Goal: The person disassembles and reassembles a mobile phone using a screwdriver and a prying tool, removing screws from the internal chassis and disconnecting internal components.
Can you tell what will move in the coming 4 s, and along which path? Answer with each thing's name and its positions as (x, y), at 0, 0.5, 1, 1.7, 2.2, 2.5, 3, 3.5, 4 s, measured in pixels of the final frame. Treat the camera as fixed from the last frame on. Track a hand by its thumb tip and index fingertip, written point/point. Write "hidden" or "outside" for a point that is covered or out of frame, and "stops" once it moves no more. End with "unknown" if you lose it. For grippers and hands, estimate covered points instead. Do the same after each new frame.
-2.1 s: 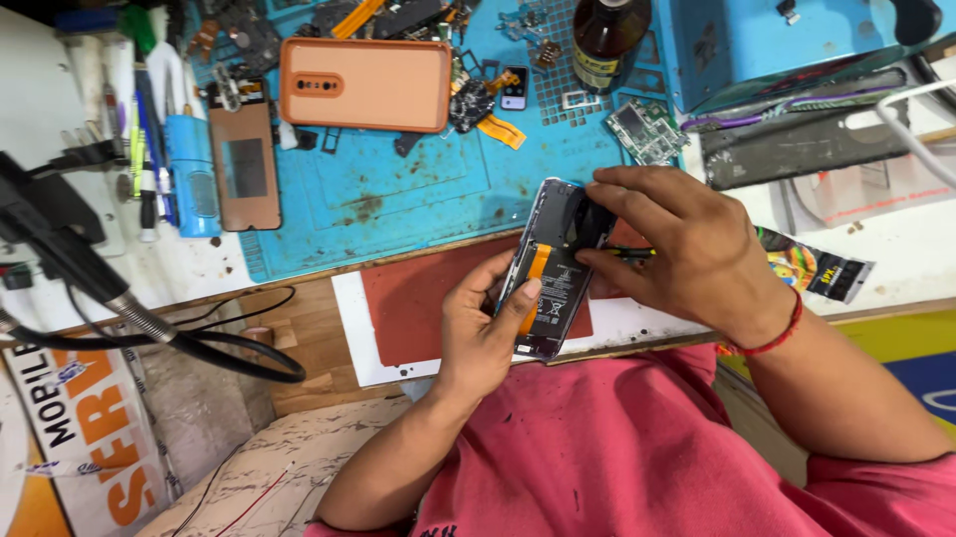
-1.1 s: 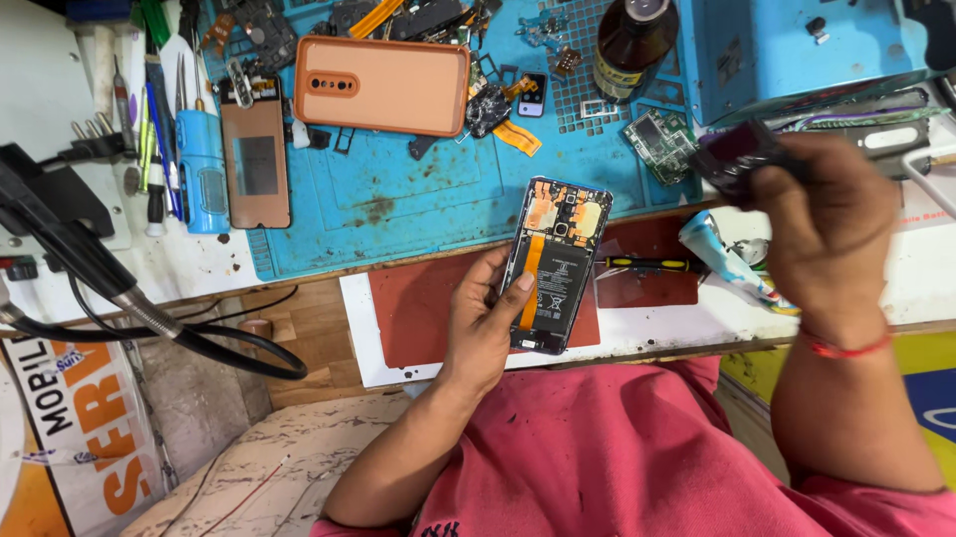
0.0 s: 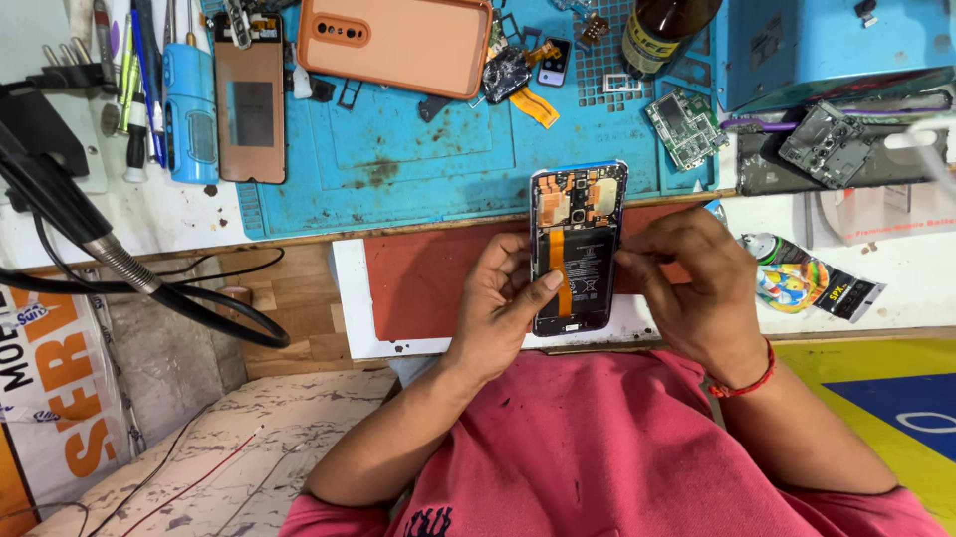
opened smartphone with exposed battery: (575, 249) (586, 257) (591, 255) (592, 238) (601, 234) (603, 226) (607, 225) (613, 232) (612, 235)
left hand: (556, 275)/(549, 250) (569, 288)/(557, 263) (573, 288)/(564, 263) (576, 274)/(569, 246) (583, 269)/(573, 239) (591, 265)/(581, 236) (592, 267)/(585, 235) (600, 282)/(593, 245) (593, 270)/(586, 240)
right hand: (623, 254)/(633, 243) (594, 260)/(596, 244) (602, 256)/(600, 237) (603, 240)/(622, 221) (616, 227)/(669, 208) (617, 217)/(671, 202) (622, 220)/(677, 205) (633, 231)/(673, 196) (627, 229)/(682, 208)

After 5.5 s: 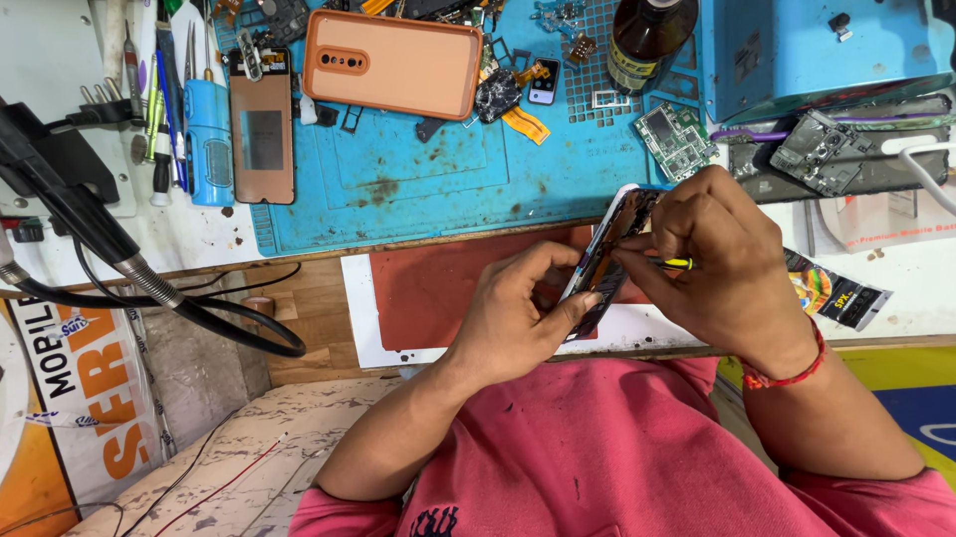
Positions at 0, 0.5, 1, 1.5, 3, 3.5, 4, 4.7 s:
opened smartphone with exposed battery: (603, 258) (603, 261) (602, 266) (595, 268) (602, 278) (599, 285) (601, 282) (594, 287)
left hand: (593, 297)/(585, 268) (594, 302)/(582, 277) (584, 297)/(576, 269) (570, 296)/(563, 267) (575, 315)/(564, 286) (577, 323)/(571, 288) stops
right hand: (621, 253)/(674, 244) (618, 261)/(656, 257) (634, 280)/(681, 273) (642, 256)/(682, 246) (634, 270)/(658, 261) (632, 272)/(653, 255) (634, 271)/(664, 273) (627, 275)/(640, 261)

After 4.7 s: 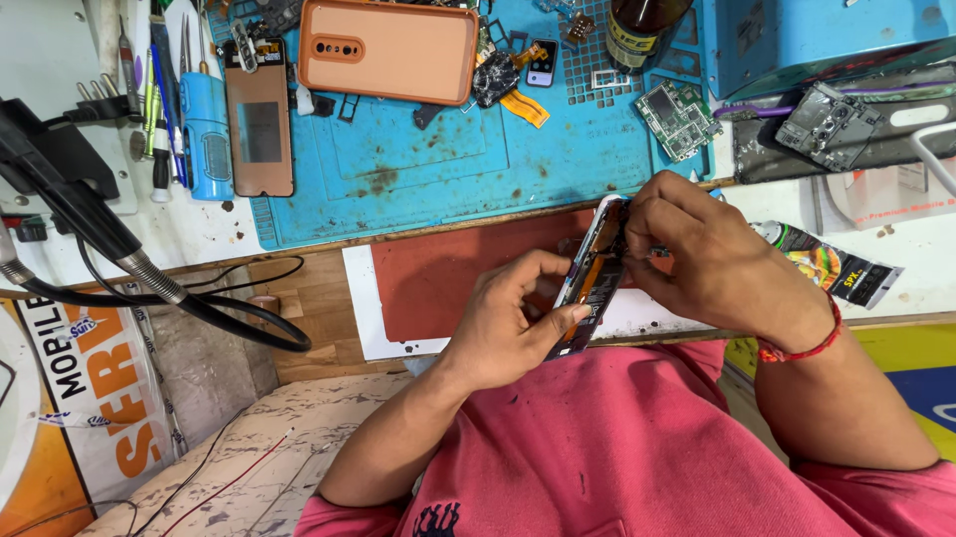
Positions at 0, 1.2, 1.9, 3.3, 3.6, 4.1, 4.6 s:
opened smartphone with exposed battery: (595, 273) (577, 264) (582, 271) (530, 283) (536, 287) (488, 292) (559, 259)
yellow and black screwdriver: (678, 248) (678, 248) (678, 248) (678, 248) (615, 236) (634, 256) (617, 318)
left hand: (581, 307)/(574, 273) (556, 300)/(546, 274) (565, 308)/(555, 275) (511, 286)/(526, 267) (521, 298)/(537, 279) (477, 285)/(484, 274) (543, 253)/(553, 226)
right hand: (628, 260)/(641, 245) (600, 279)/(611, 245) (578, 299)/(586, 253) (708, 257)/(714, 230) (644, 280)/(659, 259) (677, 270)/(673, 252) (648, 298)/(661, 262)

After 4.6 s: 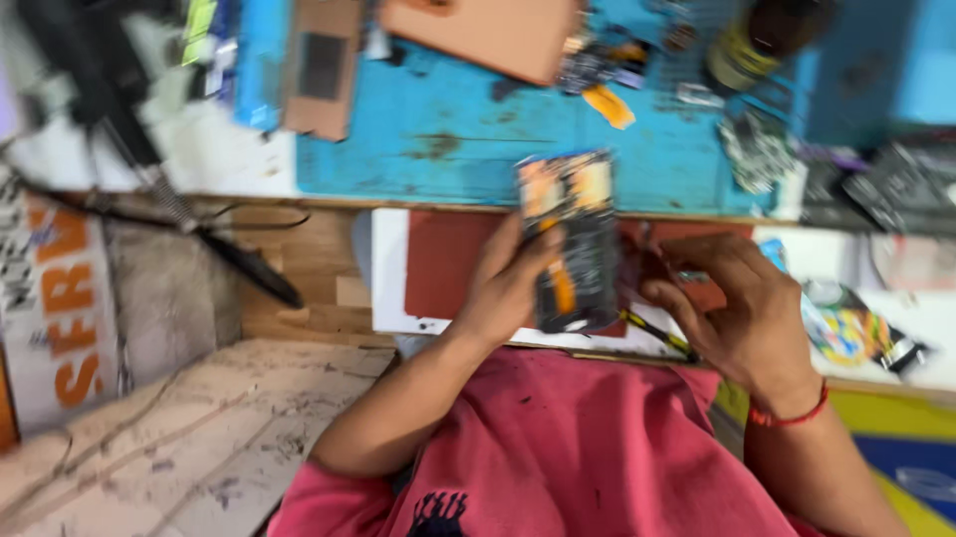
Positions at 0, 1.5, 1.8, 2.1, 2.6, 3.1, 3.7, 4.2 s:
opened smartphone with exposed battery: (569, 242) (557, 125) (557, 125) (557, 125) (557, 125) (579, 145) stops
silver perforated tweezers: hidden hidden hidden (624, 302) (718, 218) (711, 200) (707, 209) (682, 232)
right hand: (657, 285)/(673, 249) (594, 296)/(605, 291) (593, 297)/(607, 284) (625, 344)/(622, 281) (706, 220)/(701, 193) (699, 189)/(706, 187) (689, 194)/(705, 189) (666, 218)/(681, 217)

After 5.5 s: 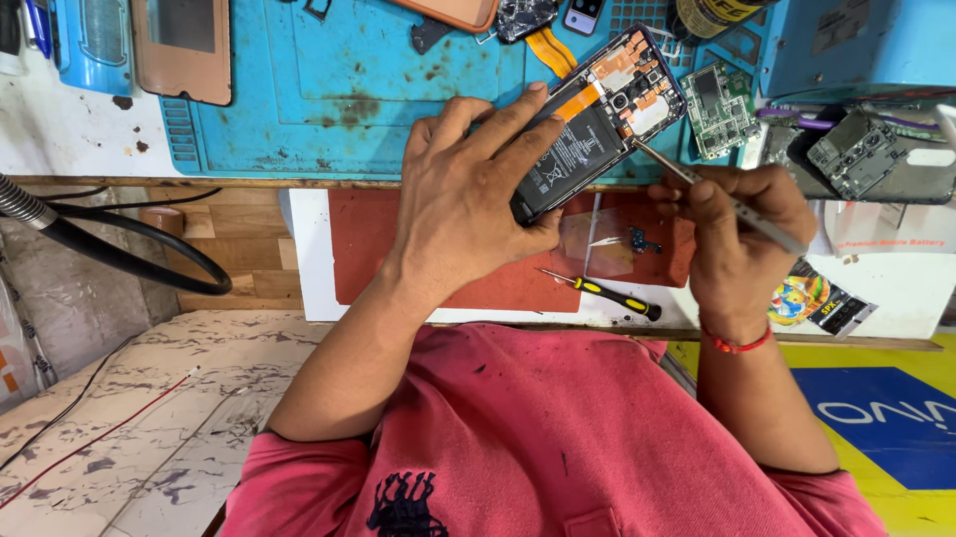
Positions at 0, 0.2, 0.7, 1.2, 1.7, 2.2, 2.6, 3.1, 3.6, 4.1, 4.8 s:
opened smartphone with exposed battery: (593, 127) (598, 124) (599, 121) (598, 122) (597, 123) (572, 231) (561, 238) (609, 218) (576, 228) (574, 263) (478, 204)
silver perforated tweezers: (723, 200) (710, 216) (719, 219) (723, 222) (764, 238) (711, 252) (688, 277) (695, 266) (707, 247) stops
left hand: (547, 218)/(556, 123) (547, 216)/(557, 122) (548, 214)/(560, 121) (549, 216)/(557, 118) (558, 219)/(541, 74) (563, 250)/(558, 199) (545, 252)/(555, 226) (566, 278)/(574, 226) (560, 233)/(569, 177) (506, 247)/(577, 217) (536, 261)/(481, 172)
right hand: (706, 181)/(706, 197) (695, 194)/(692, 199) (697, 195)/(690, 193) (718, 210)/(709, 206) (719, 227)/(716, 194) (616, 243)/(630, 217) (669, 291)/(636, 266) (612, 255)/(613, 203) (613, 272)/(621, 236) (652, 274)/(650, 258) (577, 316)/(643, 318)

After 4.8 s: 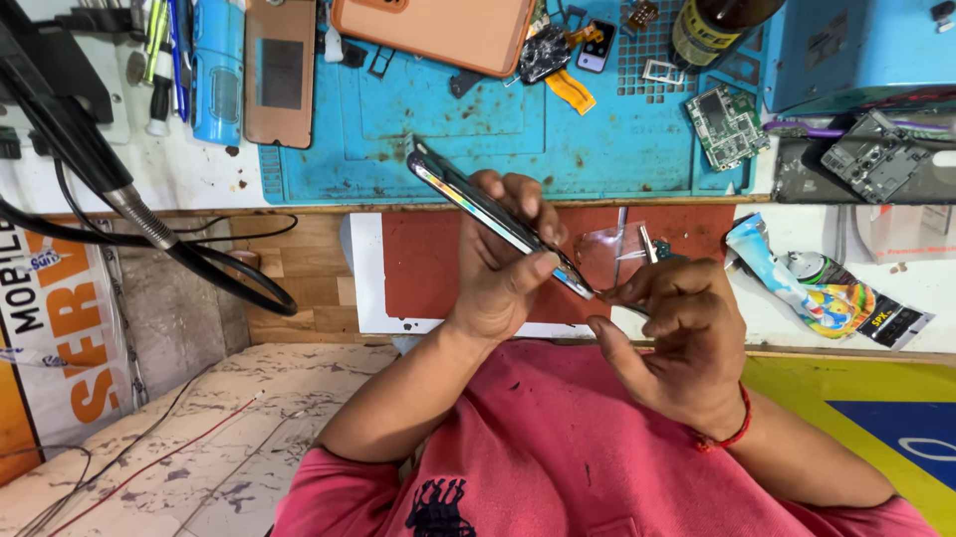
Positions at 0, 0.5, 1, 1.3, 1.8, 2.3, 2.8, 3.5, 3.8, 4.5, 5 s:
opened smartphone with exposed battery: (500, 221) (488, 240) (497, 243) (497, 237) (477, 206) (482, 209) (488, 198) (481, 130) (480, 129) (487, 114) (526, 116)
silver perforated tweezers: (650, 249) (650, 249) (650, 249) (650, 249) (650, 249) (671, 256) (697, 237) (728, 213) stops
small clear plastic zip bag: (609, 254) (609, 254) (609, 254) (609, 254) (609, 254) (609, 254) (609, 254) (621, 250) (618, 250) (610, 248) (589, 263)
left hand: (555, 270)/(505, 195) (572, 273)/(489, 215) (590, 271)/(501, 213) (595, 263)/(503, 206) (559, 235)/(478, 184) (545, 240)/(481, 192) (546, 236)/(491, 180) (538, 173)/(499, 115) (536, 173)/(500, 119) (540, 146)/(503, 108) (588, 159)/(540, 110)
right hand: (597, 322)/(657, 321) (596, 279)/(667, 303) (608, 266)/(670, 295) (608, 257)/(665, 290) (634, 263)/(667, 267) (659, 287)/(667, 271) (689, 255)/(681, 238) (631, 292)/(641, 240) (627, 293)/(622, 247) (618, 283)/(604, 270) (651, 274)/(644, 262)

